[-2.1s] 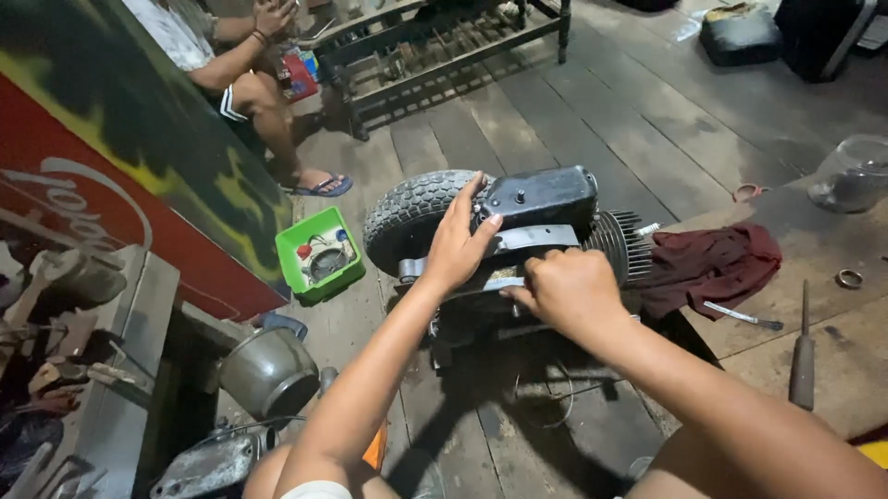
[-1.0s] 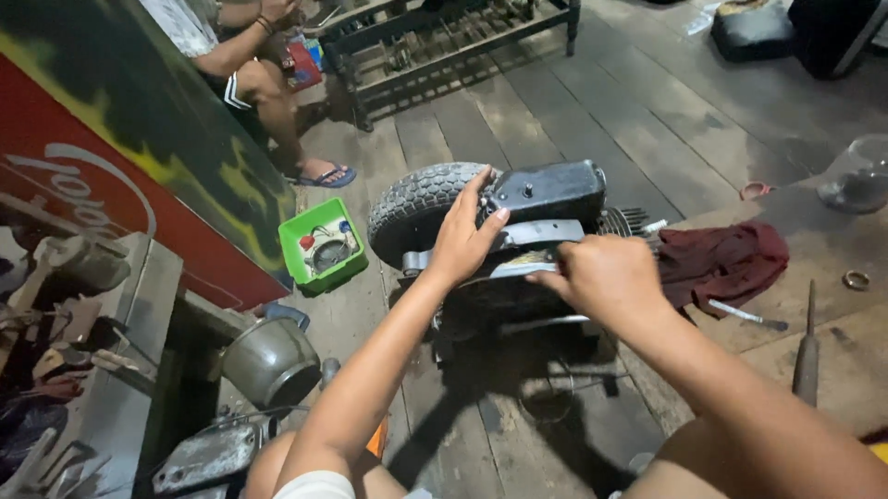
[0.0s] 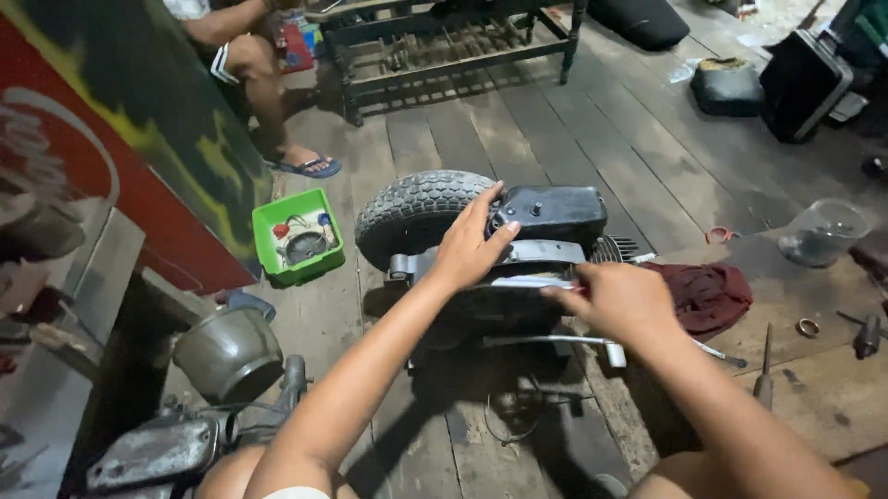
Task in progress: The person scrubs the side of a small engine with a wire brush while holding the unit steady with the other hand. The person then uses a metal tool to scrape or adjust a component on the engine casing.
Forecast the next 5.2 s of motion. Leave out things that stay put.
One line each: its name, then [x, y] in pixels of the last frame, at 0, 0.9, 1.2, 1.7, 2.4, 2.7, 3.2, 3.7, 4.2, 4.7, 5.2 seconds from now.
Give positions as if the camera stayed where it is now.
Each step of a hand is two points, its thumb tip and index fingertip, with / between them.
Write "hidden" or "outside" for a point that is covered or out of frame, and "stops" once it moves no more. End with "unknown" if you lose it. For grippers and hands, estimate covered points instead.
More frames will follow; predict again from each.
wire brush with red and white handle: [555, 283] [587, 271] [572, 274] [576, 273] [580, 274] [567, 276] [593, 274] [575, 277] [552, 282] [562, 280] [587, 277]
left hand: [517, 225]/[501, 182] [524, 239]/[504, 188] [526, 243]/[506, 192] [525, 242]/[505, 192] [511, 230]/[507, 191] [505, 228]/[510, 190] [505, 232]/[504, 193] [512, 235]/[506, 195] [511, 233]/[506, 194] [512, 234]/[507, 194] [516, 240]/[511, 195]
right hand: [553, 296]/[587, 295] [599, 281]/[625, 278] [583, 285]/[611, 285] [588, 284]/[616, 283] [594, 287]/[628, 275] [584, 287]/[614, 283] [606, 287]/[637, 282] [590, 291]/[615, 292] [558, 296]/[590, 303] [579, 293]/[611, 300] [601, 290]/[631, 296]

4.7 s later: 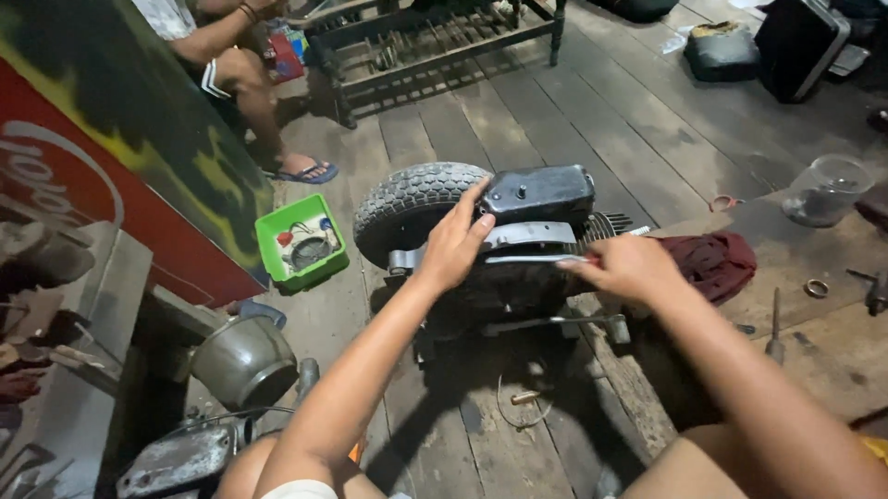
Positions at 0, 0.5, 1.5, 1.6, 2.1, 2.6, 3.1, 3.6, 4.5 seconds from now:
wire brush with red and white handle: [552, 258] [577, 253] [547, 262] [558, 255] [577, 248] [553, 255] [543, 261] [545, 258] [578, 253]
right hand: [569, 269]/[603, 273] [590, 264]/[623, 268] [554, 271]/[589, 276] [569, 266]/[606, 270] [590, 260]/[625, 265] [568, 265]/[601, 272] [549, 269]/[588, 281] [552, 268]/[591, 277] [592, 264]/[626, 268]

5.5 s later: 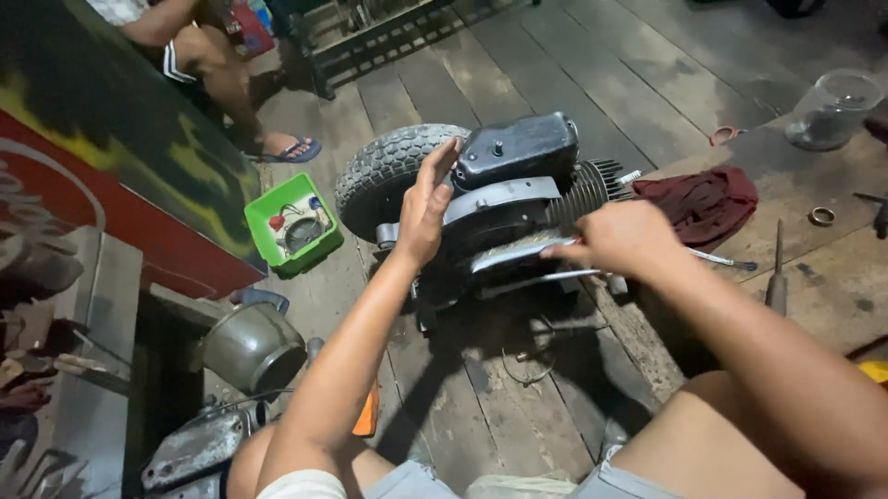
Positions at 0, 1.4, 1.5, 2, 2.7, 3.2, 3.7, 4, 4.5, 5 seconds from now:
wire brush with red and white handle: [538, 248] [515, 233] [512, 232] [537, 217] [553, 211] [505, 237] [453, 259] [446, 264] [446, 255] [484, 304]
left hand: [450, 186]/[455, 136] [443, 186]/[453, 135] [445, 186]/[453, 136] [444, 189]/[453, 137] [438, 184]/[452, 141] [421, 177]/[447, 136] [407, 175]/[436, 136] [408, 175]/[438, 137] [409, 177]/[437, 138] [411, 182]/[441, 140]
right hand: [548, 256]/[597, 255] [549, 248]/[567, 228] [542, 245]/[557, 225] [573, 225]/[586, 202] [583, 213]/[607, 211] [536, 250]/[560, 238] [483, 254]/[492, 247] [477, 259]/[486, 256] [483, 251]/[494, 245] [506, 311]/[550, 318]

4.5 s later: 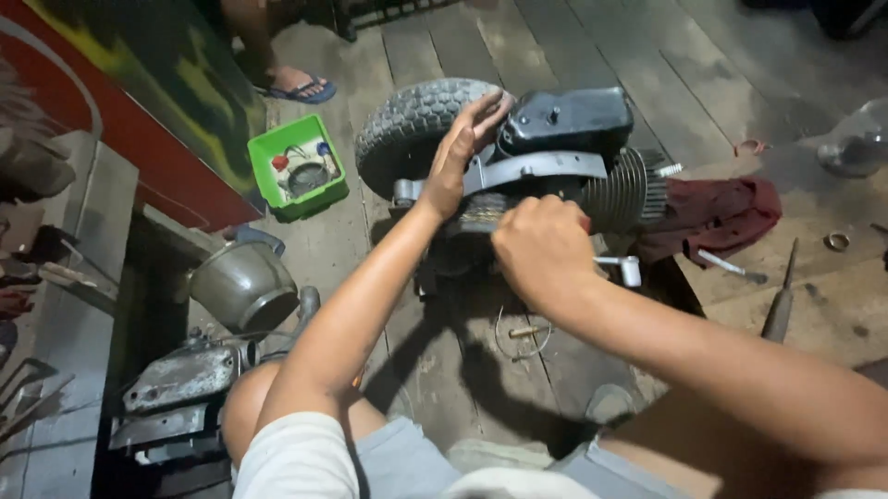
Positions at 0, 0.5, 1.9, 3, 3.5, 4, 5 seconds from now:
wire brush with red and white handle: [483, 222] [507, 279] [491, 266] [478, 272] [484, 272] [480, 263] [486, 267]
right hand: [522, 222]/[534, 218] [530, 289]/[572, 302] [498, 290]/[495, 315] [489, 294]/[471, 319] [492, 296]/[488, 324] [486, 287]/[482, 311] [494, 289]/[492, 306]

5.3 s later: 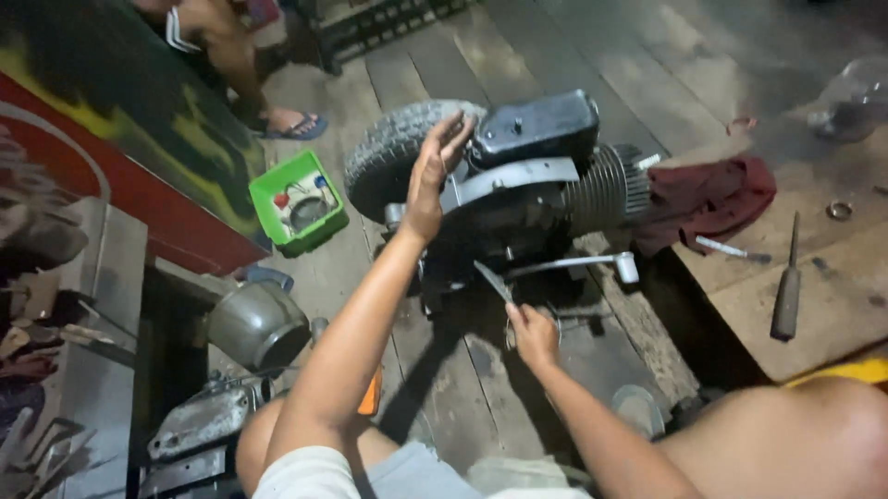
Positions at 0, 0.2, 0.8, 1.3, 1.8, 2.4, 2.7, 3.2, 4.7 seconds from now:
wire brush with red and white handle: [499, 287] [493, 274] [495, 273] [501, 265] [538, 247] [564, 244] [554, 243] [579, 256] [563, 278]
left hand: [431, 158]/[454, 117] [438, 157]/[463, 114] [441, 155]/[465, 112] [440, 159]/[459, 116] [452, 165]/[477, 120] [456, 162]/[481, 120] [453, 161]/[476, 119] [454, 169]/[476, 123] [457, 163]/[482, 116]
right hand: [509, 307]/[520, 312] [505, 298]/[511, 315] [505, 297]/[495, 319] [524, 285]/[537, 299] [559, 260]/[589, 278] [587, 265]/[606, 290] [580, 262]/[599, 292] [604, 272]/[626, 299] [587, 294]/[617, 303]

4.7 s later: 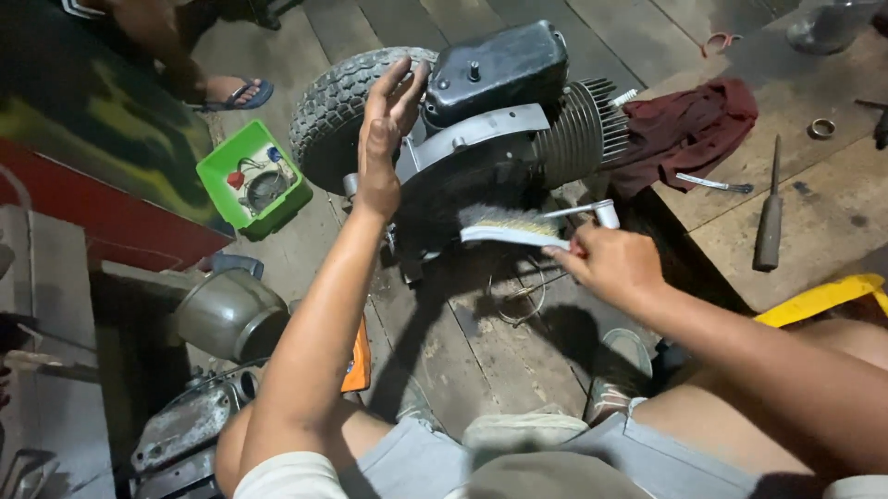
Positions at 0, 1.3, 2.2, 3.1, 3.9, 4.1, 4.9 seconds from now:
wire brush with red and white handle: [527, 234] [551, 194] [517, 162] [489, 184] [464, 197] [459, 201] [556, 159]
right hand: [553, 249]/[585, 254] [575, 206]/[618, 202] [534, 169]/[573, 153] [496, 193]/[552, 191] [463, 206]/[528, 197] [470, 210]/[511, 196] [585, 170]/[628, 158]

